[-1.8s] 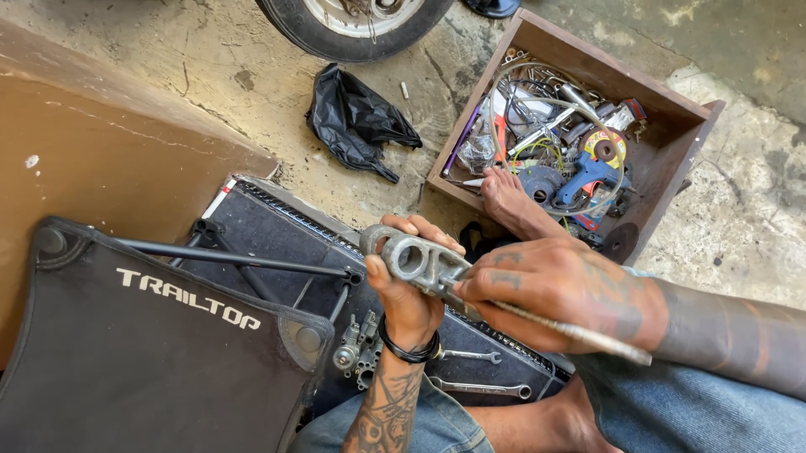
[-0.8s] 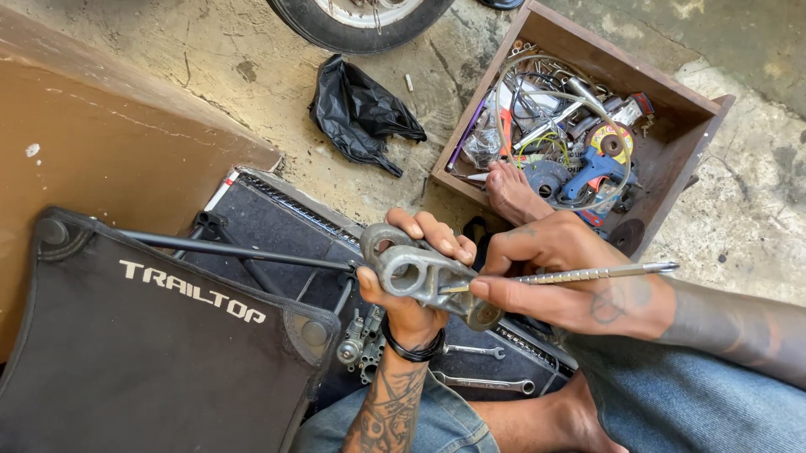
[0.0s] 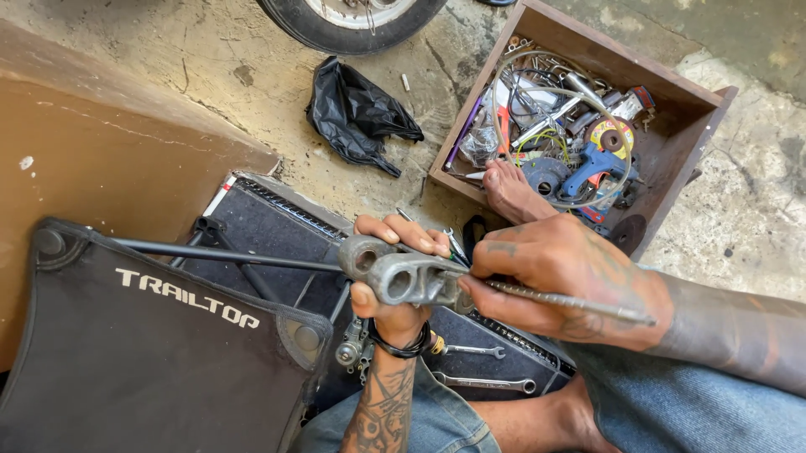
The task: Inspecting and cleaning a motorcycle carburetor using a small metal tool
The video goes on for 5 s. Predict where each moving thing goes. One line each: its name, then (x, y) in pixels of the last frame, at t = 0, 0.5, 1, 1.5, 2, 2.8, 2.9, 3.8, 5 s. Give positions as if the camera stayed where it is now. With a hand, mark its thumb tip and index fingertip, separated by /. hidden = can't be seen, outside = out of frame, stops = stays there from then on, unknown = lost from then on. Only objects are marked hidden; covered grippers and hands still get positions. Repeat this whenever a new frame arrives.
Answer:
grey cast metal forked linkage part: (408, 274) (401, 276) (392, 269) (389, 268) (394, 270) (405, 278) (408, 281) (408, 304) (414, 266)
long steel screwdriver shaft: (554, 298) (545, 318) (528, 282) (518, 292) (533, 320) (605, 214) (634, 201) (652, 247) (540, 332)
left hand: (357, 294)/(390, 245) (357, 292)/(384, 246) (351, 290)/(372, 245) (352, 291)/(371, 243) (380, 297)/(375, 244) (337, 279)/(387, 243) (338, 278)/(391, 242) (361, 320)/(403, 260) (434, 287)/(401, 240)
right hand: (463, 292)/(490, 294) (448, 304)/(477, 303) (439, 282)/(476, 285) (436, 283)/(475, 286) (445, 294)/(466, 291) (519, 238)/(539, 254) (569, 200)/(585, 219) (566, 260)/(573, 239) (475, 314)/(494, 313)

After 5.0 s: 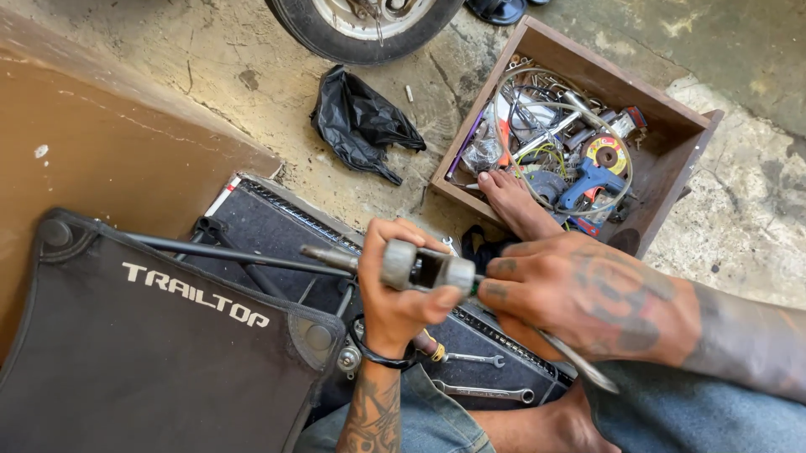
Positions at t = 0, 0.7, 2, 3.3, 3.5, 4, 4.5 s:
grey cast metal forked linkage part: (424, 269) (416, 272) (406, 275) (423, 270) (416, 269) (398, 274) (399, 274)
long steel screwdriver shaft: (548, 337) (543, 340) (582, 319) (560, 320) (546, 314) (573, 307) (549, 284)
left hand: (446, 290)/(411, 244) (434, 286)/(396, 249) (391, 287)/(389, 247) (441, 280)/(411, 249) (430, 282)/(407, 246) (369, 281)/(379, 246) (374, 278)/(383, 246)
right hand: (483, 318)/(501, 318) (478, 312)/(482, 306) (506, 313)/(488, 299) (492, 304)/(490, 301) (514, 311)/(531, 311) (496, 303)/(484, 289) (471, 291)/(467, 286)

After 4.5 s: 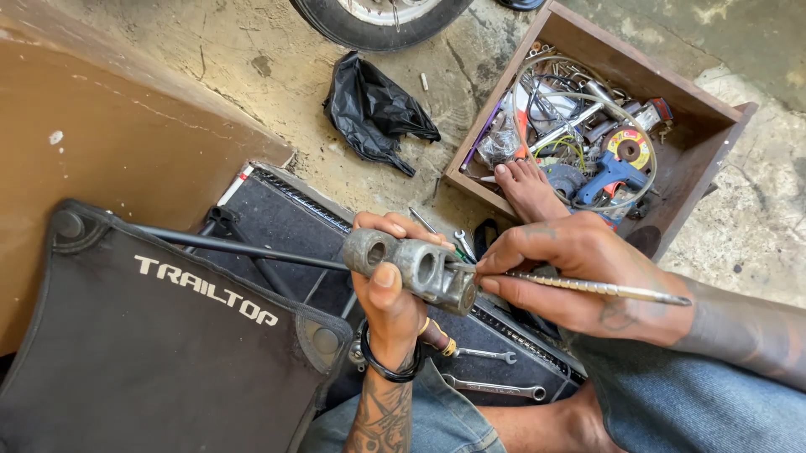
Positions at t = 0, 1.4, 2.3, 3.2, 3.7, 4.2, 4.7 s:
grey cast metal forked linkage part: (414, 268) (413, 280) (397, 285) (403, 283) (408, 282) (410, 279) (415, 277)
long steel screwdriver shaft: (573, 284) (574, 300) (567, 288) (565, 310) (578, 295) (565, 314) (626, 265)
left hand: (390, 273)/(398, 238) (402, 325)/(387, 254) (376, 344)/(363, 260) (391, 330)/(375, 257) (394, 324)/(382, 256) (385, 310)/(389, 249) (353, 280)/(397, 238)
right hand: (490, 288)/(485, 283) (489, 295)/(482, 294) (492, 289)/(484, 289) (481, 293)/(478, 287) (490, 296)/(477, 291) (490, 315)/(473, 304) (537, 295)/(551, 301)

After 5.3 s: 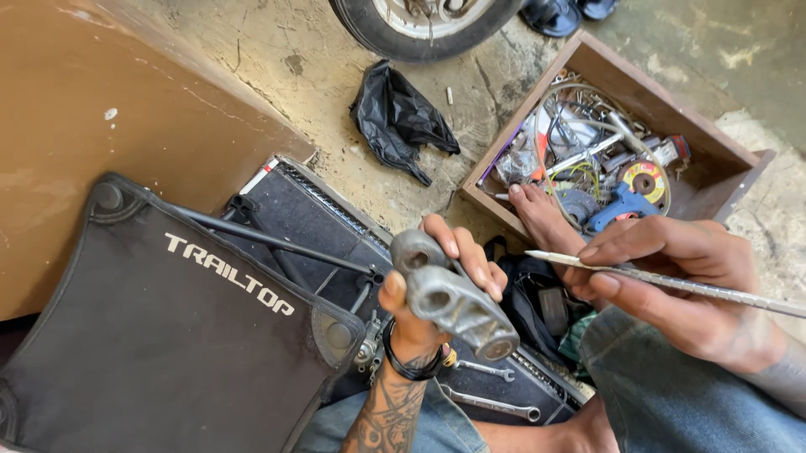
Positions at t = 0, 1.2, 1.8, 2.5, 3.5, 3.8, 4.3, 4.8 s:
grey cast metal forked linkage part: (453, 301) (422, 266) (436, 268) (434, 270) (438, 264) (415, 263) stops
long steel screwdriver shaft: (667, 282) (606, 309) (582, 324) (577, 330) (561, 324) (605, 305) (576, 270) (559, 307)
left hand: (393, 275)/(450, 253) (426, 270)/(414, 237) (431, 268)/(428, 238) (441, 275)/(427, 241) (449, 259)/(426, 238) (402, 258)/(399, 234) (423, 267)/(413, 240) (433, 267)/(410, 240)
right hand: (597, 286)/(591, 263) (552, 313)/(563, 309) (512, 312)/(501, 295) (505, 313)/(498, 298) (501, 299)/(500, 294) (529, 296)/(518, 284) (496, 281)/(499, 283) (514, 299)/(526, 302)

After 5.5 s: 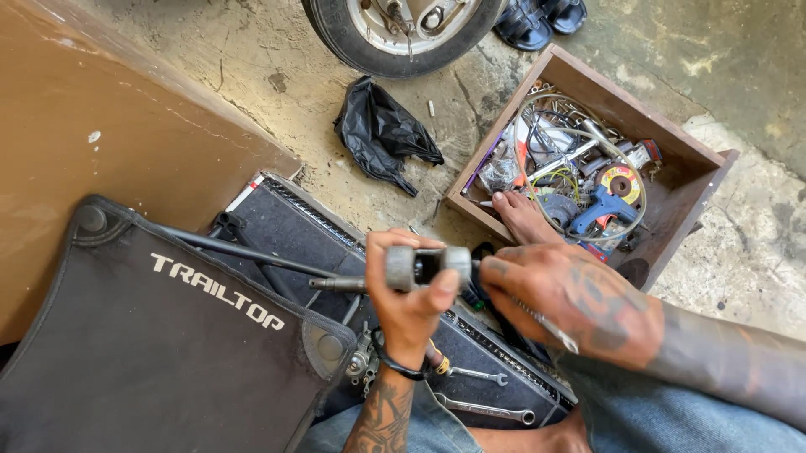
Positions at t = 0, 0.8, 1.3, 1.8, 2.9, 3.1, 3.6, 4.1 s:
grey cast metal forked linkage part: (427, 268) (420, 267) (411, 279) (414, 280) (421, 276) (429, 276) (431, 267) (434, 266)
long steel screwdriver shaft: (525, 308) (526, 331) (564, 324) (584, 273) (556, 319) (569, 326) (559, 299) (566, 273)
left hand: (447, 272)/(411, 248) (434, 275)/(404, 248) (387, 286)/(393, 252) (402, 300)/(397, 253) (407, 291)/(404, 250) (406, 283)/(417, 247) (434, 264)/(425, 242) (410, 259)/(420, 241)
right hand: (485, 292)/(500, 295) (490, 300)/(493, 301) (502, 322)/(478, 300) (509, 290)/(508, 290) (488, 307)/(478, 298) (500, 329)/(480, 317) (488, 301)/(482, 301) (484, 289)/(483, 291)

